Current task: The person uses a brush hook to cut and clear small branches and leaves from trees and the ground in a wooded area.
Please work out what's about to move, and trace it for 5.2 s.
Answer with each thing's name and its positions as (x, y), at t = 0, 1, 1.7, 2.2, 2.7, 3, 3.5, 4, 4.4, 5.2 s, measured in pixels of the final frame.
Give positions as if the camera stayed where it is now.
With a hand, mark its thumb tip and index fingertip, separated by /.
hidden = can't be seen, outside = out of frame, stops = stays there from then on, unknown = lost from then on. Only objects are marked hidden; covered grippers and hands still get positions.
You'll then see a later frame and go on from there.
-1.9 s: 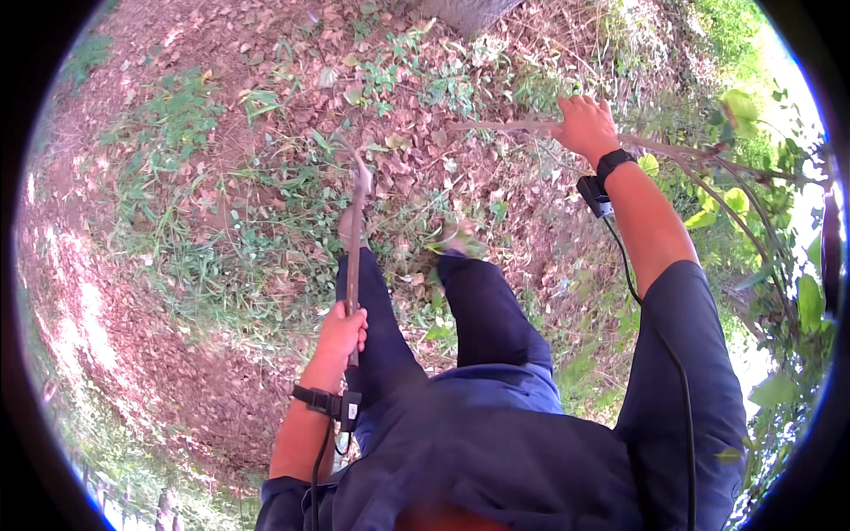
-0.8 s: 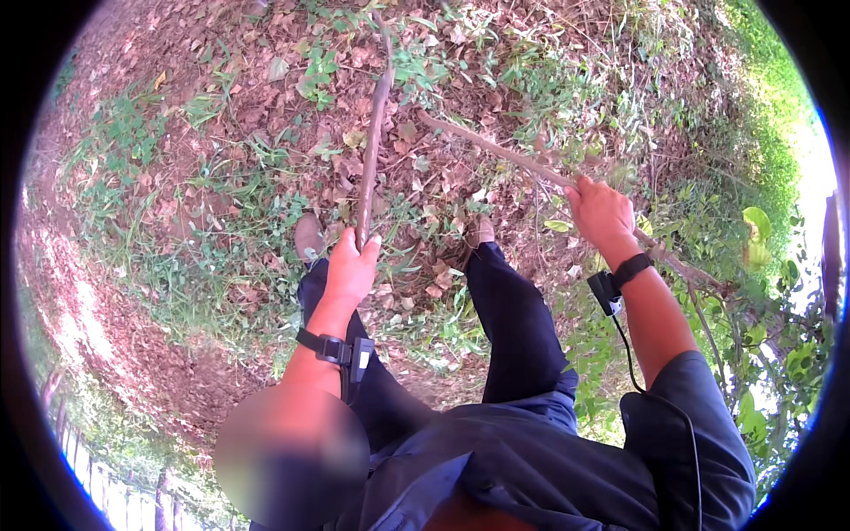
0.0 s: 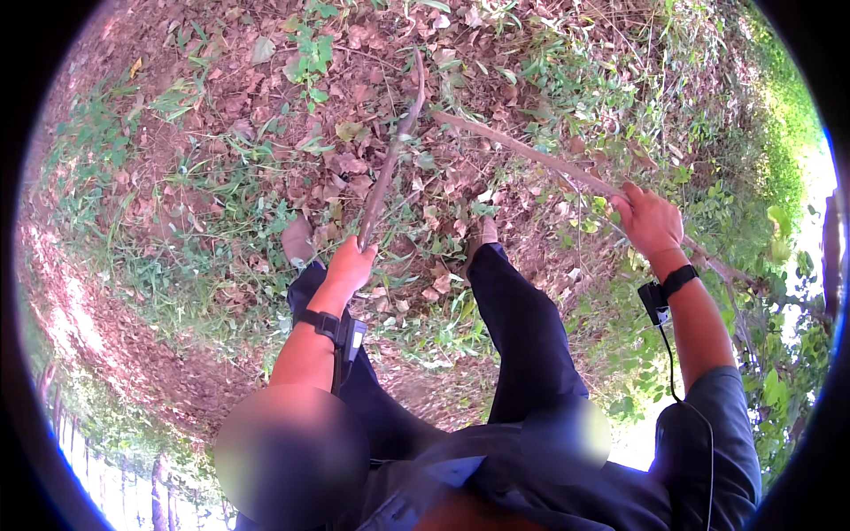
long-handled brush hook: (390, 162) (374, 126) (387, 158) (274, 58) (305, 77) (326, 83) (250, 62) (393, 173) (289, 41) (305, 54)
thin leafy sapling: (604, 187) (603, 165) (587, 162) (591, 157) (585, 158) (592, 158) (583, 163) (571, 169) (540, 192) (540, 194)
left hand: (374, 247)/(362, 252) (359, 215)/(344, 225) (377, 233)/(361, 240) (350, 119)/(334, 135) (336, 151)/(323, 168) (379, 158)/(366, 170) (310, 114)/(299, 139) (389, 257)/(375, 259) (368, 138)/(356, 152) (374, 148)/(369, 159)
right hand: (622, 201)/(631, 195) (630, 180)/(638, 169) (629, 181)/(636, 171) (632, 174)/(637, 163) (628, 178)/(633, 167) (628, 174)/(634, 164) (624, 182)/(630, 172) (615, 199)/(620, 190) (586, 220)/(590, 216) (579, 225)/(584, 222)

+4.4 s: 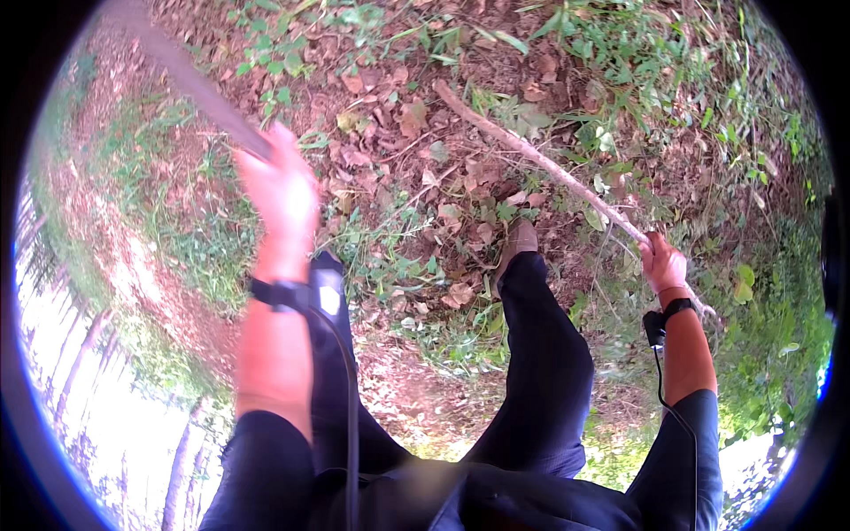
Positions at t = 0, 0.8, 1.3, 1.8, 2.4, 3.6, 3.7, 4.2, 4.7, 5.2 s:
long-handled brush hook: (186, 74) (176, 94) (213, 86) (396, 172) (401, 179) (178, 27) (261, 45) (231, 34) (383, 145) (291, 34)
thin leafy sapling: (588, 198) (588, 201) (584, 200) (588, 202) (593, 220) (578, 193) (582, 195) (582, 197) stops
left hand: (296, 144)/(291, 159) (284, 160)/(299, 167) (263, 187)/(266, 199) (392, 271)/(377, 269) (404, 254)/(403, 260) (243, 132)/(277, 149) (308, 171)/(319, 192) (250, 139)/(272, 160) (346, 245)/(339, 259) (324, 157)/(325, 175)
right hand: (642, 243)/(650, 238) (633, 249)/(641, 244) (627, 248)/(635, 243) (631, 250)/(640, 240) (556, 209)/(568, 182) (562, 189)/(570, 180) stops

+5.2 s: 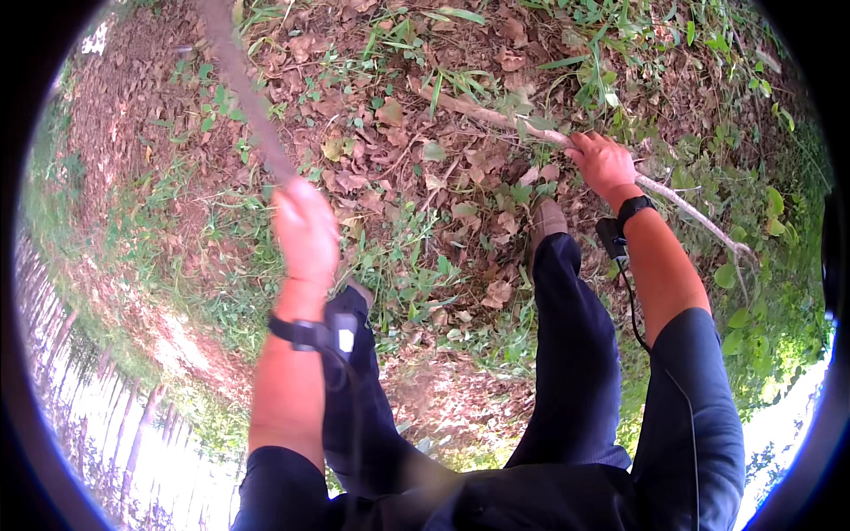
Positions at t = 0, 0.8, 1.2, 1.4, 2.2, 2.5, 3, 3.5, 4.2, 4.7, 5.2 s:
long-handled brush hook: (236, 77) (381, 150) (144, 88) (57, 143) (171, 155) (302, 168) (397, 160) hidden (361, 181) (367, 217) (355, 242)
thin leafy sapling: (600, 157) (597, 156) (594, 154) (595, 155) (596, 157) (589, 161) (591, 160) (587, 165) (604, 189) (649, 185) outside
left hand: (306, 187)/(316, 206) (354, 241)/(352, 255) (193, 184)/(212, 198) (179, 151)/(219, 158) (304, 204)/(315, 220) (341, 286)/(340, 295) (399, 246)/(385, 254) (61, 234)/(85, 238) (392, 286)/(378, 293) (386, 337)/(373, 341) (365, 352)/(374, 363)
right hand: (573, 151)/(576, 142) (573, 155)/(577, 141) (573, 152)/(578, 140) (573, 153)/(578, 143) (571, 155)/(577, 144) (569, 156)/(575, 146) (570, 159)/(574, 145) (570, 158)/(574, 148) (584, 195)/(586, 176) (731, 207)/(714, 185) unknown

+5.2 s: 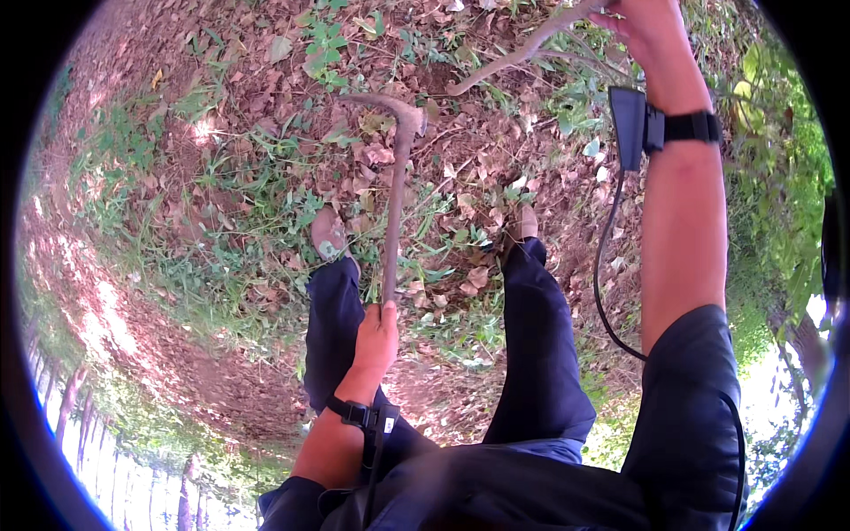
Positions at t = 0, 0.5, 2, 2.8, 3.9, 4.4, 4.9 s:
long-handled brush hook: (396, 199) (393, 198) (495, 209) (499, 147) (445, 178) (505, 142) (398, 295)
thin leafy sapling: (595, 5) (669, 11) (652, 55) (590, 12) (578, 12) (575, 9) (575, 20)
left hand: (389, 303)/(389, 319) (396, 301)/(402, 314) (580, 275)/(587, 274) (557, 194)/(555, 204) (531, 229)/(537, 233) (562, 179)/(557, 191) (448, 221)/(461, 221)
right hand: outside outside (649, 69)/(642, 58) (629, 10)/(631, 1) (616, 0)/outside outside (614, 8)/(613, 3)

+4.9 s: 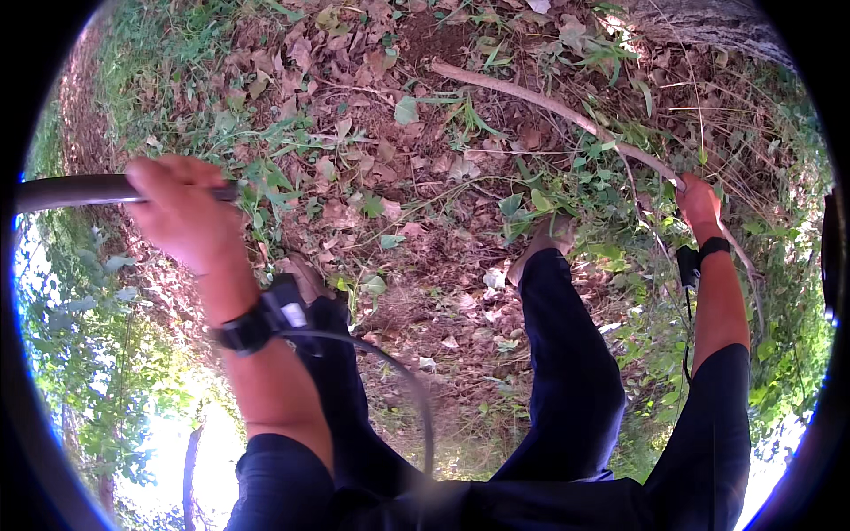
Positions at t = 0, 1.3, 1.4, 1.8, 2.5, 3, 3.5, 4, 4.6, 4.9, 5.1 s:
long-handled brush hook: (56, 192) (87, 188) hidden (411, 138) (403, 130) (413, 148) (121, 148) hidden (126, 119) (360, 125) (420, 215)
thin leafy sapling: (632, 151) (628, 175) (627, 177) (619, 178) (599, 200) (624, 183) stops
left hand: (183, 160)/(207, 174) (173, 244)/(187, 254) (72, 209)/(93, 212) (415, 256)/(402, 261) (415, 239)/(408, 248) (411, 254)/(405, 268) (280, 161)/(302, 178) (132, 161)/(154, 194) (220, 210)/(232, 236) (381, 216)/(376, 233) (410, 332)/(401, 331)
right hand: (680, 188)/(684, 185) (668, 222)/(673, 220) (665, 223)/(671, 220) (659, 226)/(663, 225) (635, 250)/(640, 249) (659, 225)/(663, 223) (658, 219)/(663, 219) (660, 222)/(665, 220) (660, 224)/(663, 223) (657, 226)/(661, 225) (658, 233)/(663, 232)

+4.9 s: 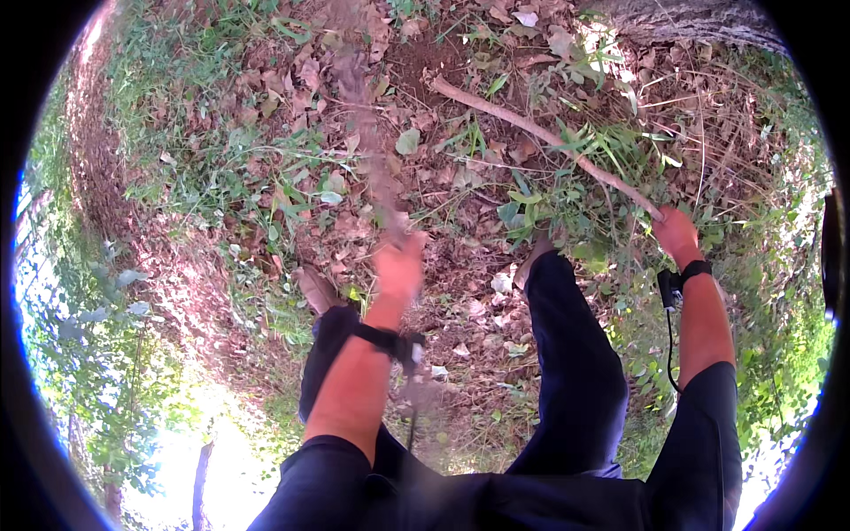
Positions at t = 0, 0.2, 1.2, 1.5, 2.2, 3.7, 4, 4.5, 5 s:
long-handled brush hook: (369, 139) (427, 223) (344, 259) (224, 272) (66, 156) hidden hidden outside outside
thin leafy sapling: (614, 182) (614, 183) (649, 250) (643, 284) (538, 338) (121, 409) (100, 289) (192, 145) (215, 117)
left hand: (391, 222)/(388, 238) (422, 335)/(413, 335) (369, 391)/(365, 399) (282, 396)/(287, 402) (96, 348)/(105, 339) unknown
right hand: (655, 222)/(659, 220) (655, 228)/(660, 227) (727, 366)/(717, 354) (713, 413)/(703, 399) (577, 442)/(572, 424) (126, 415)/(137, 410) (97, 302)/(109, 299) (102, 208)/(109, 204) (107, 169)/(113, 168)

